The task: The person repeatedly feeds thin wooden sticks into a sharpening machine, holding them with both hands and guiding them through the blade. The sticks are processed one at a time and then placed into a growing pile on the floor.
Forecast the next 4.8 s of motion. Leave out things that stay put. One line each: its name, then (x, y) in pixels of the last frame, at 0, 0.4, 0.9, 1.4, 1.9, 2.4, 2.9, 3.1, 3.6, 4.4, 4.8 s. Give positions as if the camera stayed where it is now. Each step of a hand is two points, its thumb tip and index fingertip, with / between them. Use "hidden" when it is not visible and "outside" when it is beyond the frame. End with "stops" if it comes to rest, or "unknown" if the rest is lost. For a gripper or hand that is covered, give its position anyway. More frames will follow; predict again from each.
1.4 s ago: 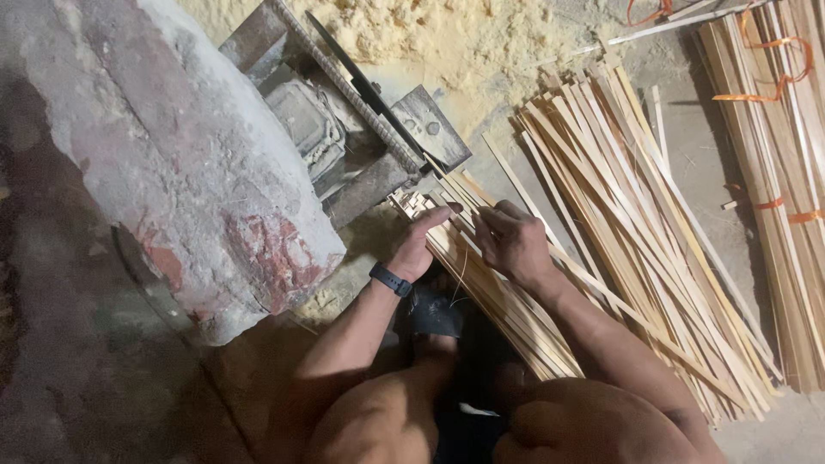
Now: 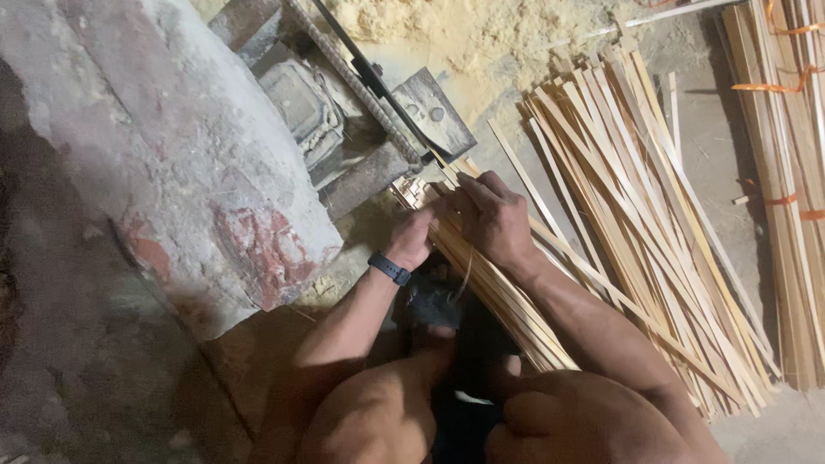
thin wooden stick: (535, 258) (557, 271) (571, 266) hidden hidden hidden hidden hidden hidden hidden hidden
left hand: (439, 205)/(451, 199) (449, 203)/(457, 198) (430, 196)/(438, 192) (449, 202)/(449, 197) (446, 213)/(448, 205) (440, 202)/(447, 196) (452, 206)/(456, 192) (447, 200)/(450, 194) (455, 198)/(464, 194) (459, 202)/(461, 192) (450, 199)/(452, 196)
right hand: (460, 194)/(456, 177) (516, 245)/(506, 241) (557, 266)/(549, 255) (510, 259)/(506, 241) (492, 224)/(491, 217) (453, 190)/(453, 182) (480, 190)/(476, 188) (458, 176)/(457, 183) (492, 198)/(486, 200) (503, 211)/(497, 205) (469, 183)/(463, 168)

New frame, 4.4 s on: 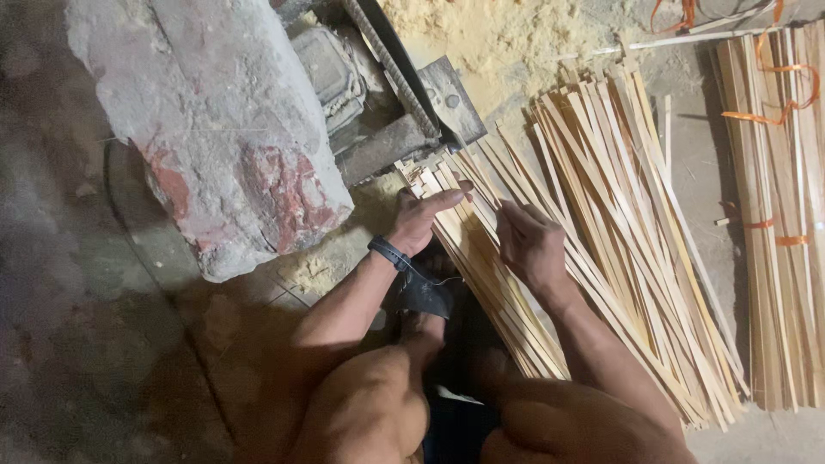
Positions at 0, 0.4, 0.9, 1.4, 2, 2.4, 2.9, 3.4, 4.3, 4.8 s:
right hand: (501, 210)/(495, 205) (472, 177)/(468, 163) (501, 225)/(493, 218) (476, 184)/(474, 175) (493, 211)/(492, 205) (472, 183)/(468, 172) (481, 189)/(474, 186) (492, 231)/(493, 214) (505, 237)/(516, 208) (499, 209)/(497, 196)

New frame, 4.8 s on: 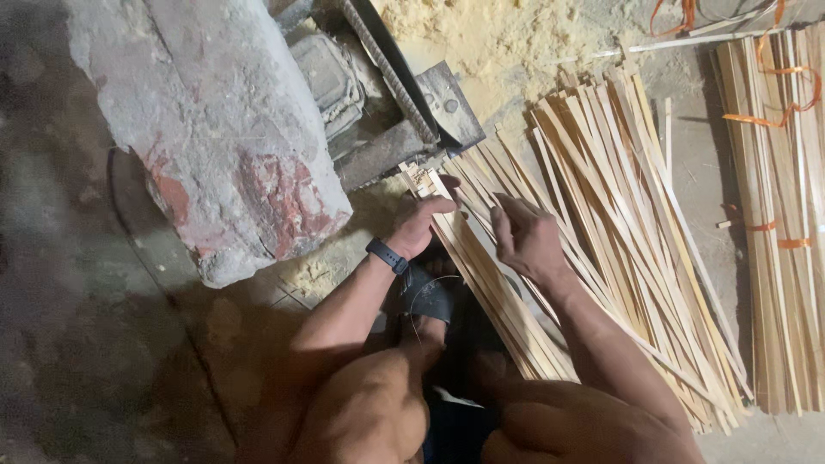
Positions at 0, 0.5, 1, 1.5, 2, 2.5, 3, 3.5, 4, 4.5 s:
thin wooden stick: hidden hidden hidden (551, 265) (595, 257) (608, 272) stops
left hand: (452, 201)/(459, 196) (441, 214)/(432, 205) (459, 201)/(466, 194) (450, 203)/(439, 192) (457, 194)/(460, 194) (452, 205)/(451, 199) (470, 199)/(475, 193) (448, 192)/(462, 184) (458, 190)/(461, 178) (457, 199)/(435, 192)
right hand: (499, 212)/(497, 199) (453, 165)/(465, 162) (495, 212)/(513, 202) (476, 183)/(473, 178) (528, 215)/(529, 213) (473, 183)/(470, 183) (494, 232)/(491, 228) (469, 176)/(463, 174) (502, 221)/(495, 208) (498, 204)/(491, 196)

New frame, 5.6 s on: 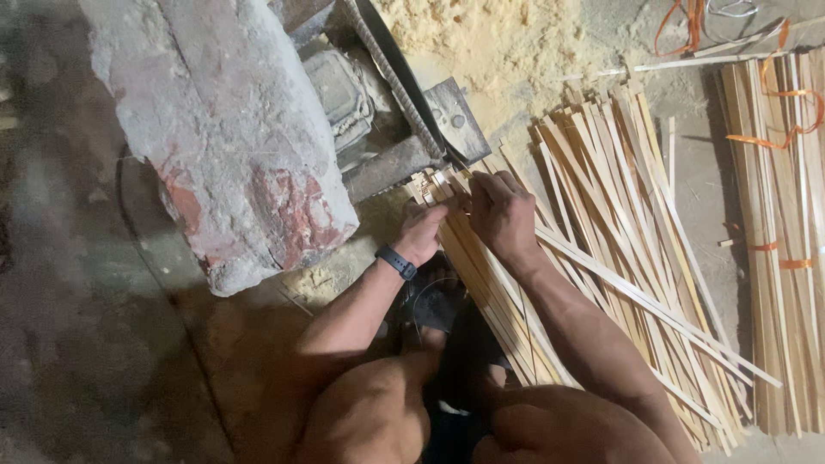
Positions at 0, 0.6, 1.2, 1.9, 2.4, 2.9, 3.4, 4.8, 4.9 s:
left hand: (451, 202)/(452, 202) (461, 203)/(470, 198) (463, 211)/(470, 206) (459, 218)/(459, 213) (460, 207)/(449, 201) (463, 217)/(454, 218) (461, 206)/(462, 204) stops
right hand: (472, 187)/(472, 180) (503, 215)/(500, 208) (511, 229)/(505, 216) (512, 238)/(522, 244) (498, 220)/(490, 214) (502, 215)/(497, 213) (507, 215)/(511, 218) (494, 243)/(493, 239) (492, 243)/(491, 235)

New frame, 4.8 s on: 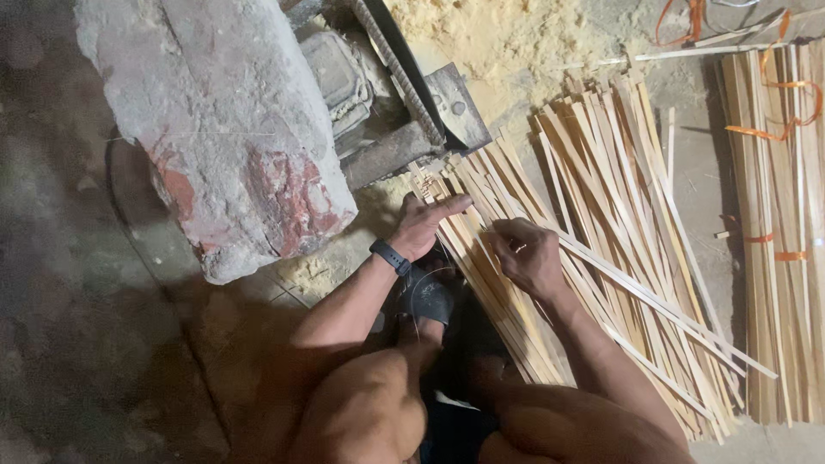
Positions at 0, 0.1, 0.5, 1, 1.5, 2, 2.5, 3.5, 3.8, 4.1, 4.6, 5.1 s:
left hand: (462, 206)/(463, 203) (461, 204)/(461, 200) (460, 201)/(467, 197) (442, 210)/(446, 209) (464, 204)/(469, 201) (455, 199)/(460, 198) (456, 209)/(454, 196) (451, 201)/(456, 193) (449, 210)/(418, 197) (464, 204)/(468, 199) (458, 198)/(447, 190) (457, 200)/(464, 194)
right hand: (492, 234)/(491, 230) (490, 234)/(489, 226) (498, 227)/(495, 217) (463, 181)/(468, 177) (497, 216)/(493, 207) (485, 188)/(479, 185) (482, 191)/(482, 194) (477, 185)/(475, 182) (482, 192)/(481, 190) (494, 238)/(490, 231) (495, 207)/(493, 201) (503, 218)/(500, 207)

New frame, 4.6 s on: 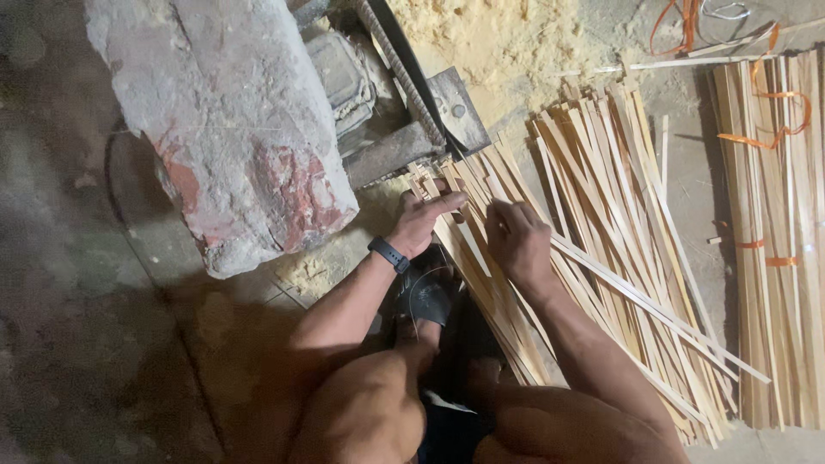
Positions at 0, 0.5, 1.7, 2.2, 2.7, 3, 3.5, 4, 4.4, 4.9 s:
left hand: (456, 201)/(445, 194) (455, 203)/(462, 197) (451, 201)/(461, 197) (455, 205)/(460, 202) (448, 212)/(451, 195) (451, 213)/(455, 202) (468, 209)/(471, 204) (448, 207)/(450, 196) (462, 201)/(464, 199) (452, 211)/(450, 198)
right hand: (493, 210)/(491, 204) (500, 220)/(498, 210) (571, 206)/(556, 209) (486, 231)/(485, 220) (490, 208)/(489, 200) (473, 191)/(468, 177) (502, 249)/(496, 241) (475, 190)/(473, 177) (505, 240)/(505, 220) (468, 185)/(475, 194)

